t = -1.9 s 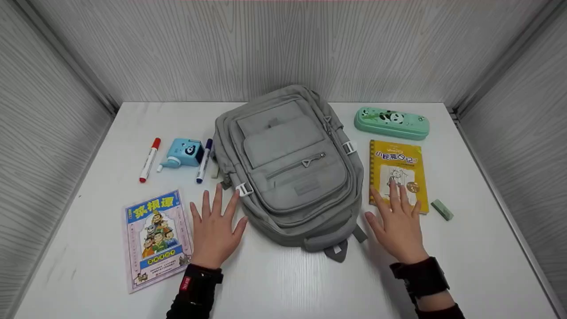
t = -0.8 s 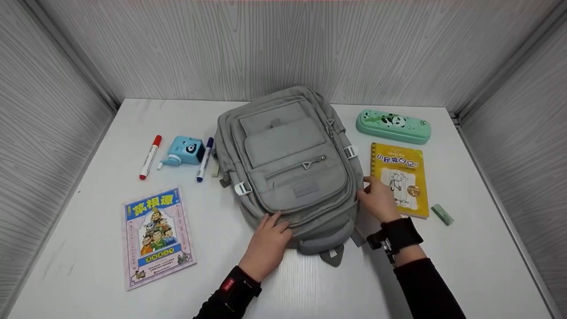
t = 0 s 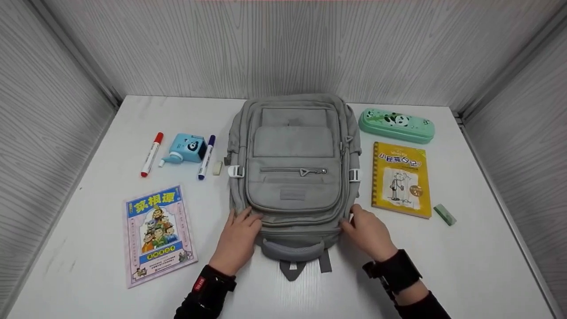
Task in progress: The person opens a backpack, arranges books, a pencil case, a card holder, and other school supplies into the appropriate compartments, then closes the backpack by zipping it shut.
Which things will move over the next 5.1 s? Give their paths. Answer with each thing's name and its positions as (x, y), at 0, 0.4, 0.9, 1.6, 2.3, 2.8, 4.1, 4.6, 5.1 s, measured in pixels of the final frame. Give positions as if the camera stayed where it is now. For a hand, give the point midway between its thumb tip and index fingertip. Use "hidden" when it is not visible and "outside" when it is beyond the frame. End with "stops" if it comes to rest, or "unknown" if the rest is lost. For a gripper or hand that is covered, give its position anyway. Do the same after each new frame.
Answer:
left hand: (251, 226) (254, 227) (256, 229) (256, 228) (256, 227) (256, 227) (282, 242) (270, 239) (224, 214)
right hand: (343, 213) (361, 184) (357, 183) (356, 206) (332, 235) (292, 247) (299, 234) (300, 238) (303, 239)

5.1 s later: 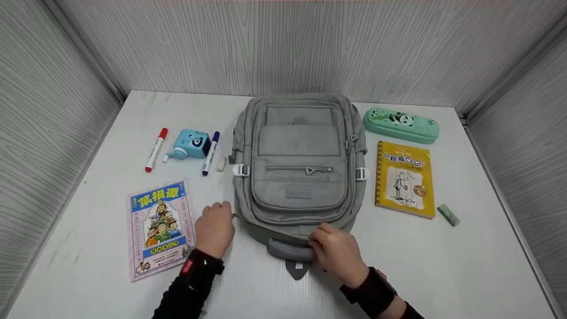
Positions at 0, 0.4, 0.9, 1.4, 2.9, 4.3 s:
pink and blue book: (163, 229) (163, 229) (163, 229) (163, 229) (162, 227) (213, 252)
left hand: (228, 211) (218, 183) (220, 165) (220, 158) (148, 244) (179, 237)
right hand: (307, 237) (307, 240) (309, 243) (308, 243) (312, 216) (328, 153)

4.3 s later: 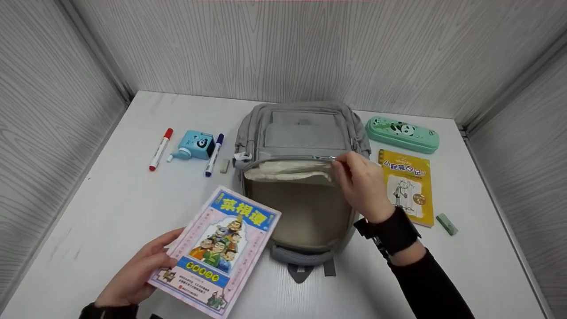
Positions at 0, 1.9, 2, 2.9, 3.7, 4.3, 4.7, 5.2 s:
right hand: (332, 158) (334, 176) (333, 178) (324, 228) (415, 189) (414, 189) (412, 195) (423, 181)

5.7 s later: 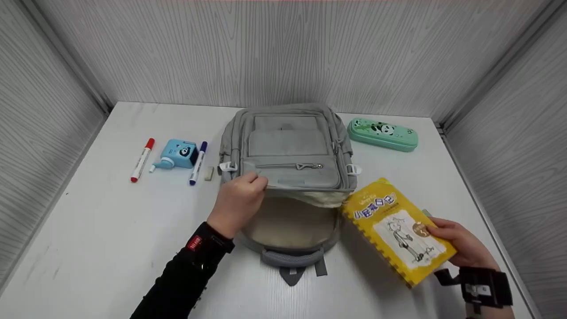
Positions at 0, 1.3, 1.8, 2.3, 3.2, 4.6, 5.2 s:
left hand: (254, 182) (259, 181) (262, 181) (263, 182) (261, 234) (215, 184) (222, 203)

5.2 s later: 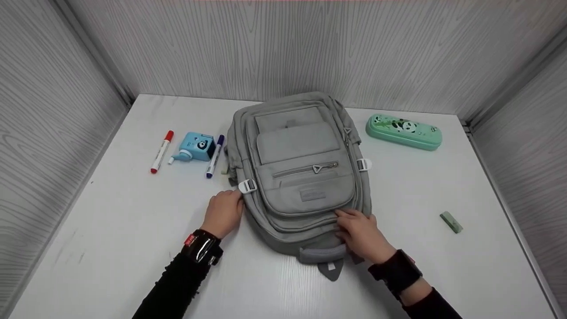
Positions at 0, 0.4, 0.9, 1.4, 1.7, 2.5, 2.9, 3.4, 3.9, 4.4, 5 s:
left hand: (238, 197) (263, 220) (297, 240) (307, 245) (298, 241) (293, 219) (294, 219) (291, 218) (288, 218) (287, 216) (267, 200)
right hand: (335, 229) (366, 212) (381, 186) (378, 182) (324, 233) (304, 238) (303, 235) (320, 235) (369, 236) (401, 218) (382, 244)

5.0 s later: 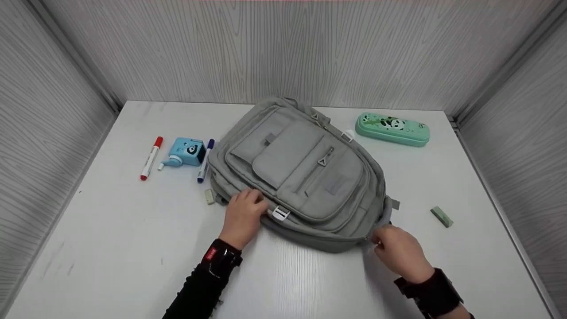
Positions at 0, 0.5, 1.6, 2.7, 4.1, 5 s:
left hand: (258, 202) (274, 211) (316, 249) (285, 242) (284, 232) (304, 240)
right hand: (374, 241) (336, 259) (351, 236) (383, 220) (315, 260) (342, 232)

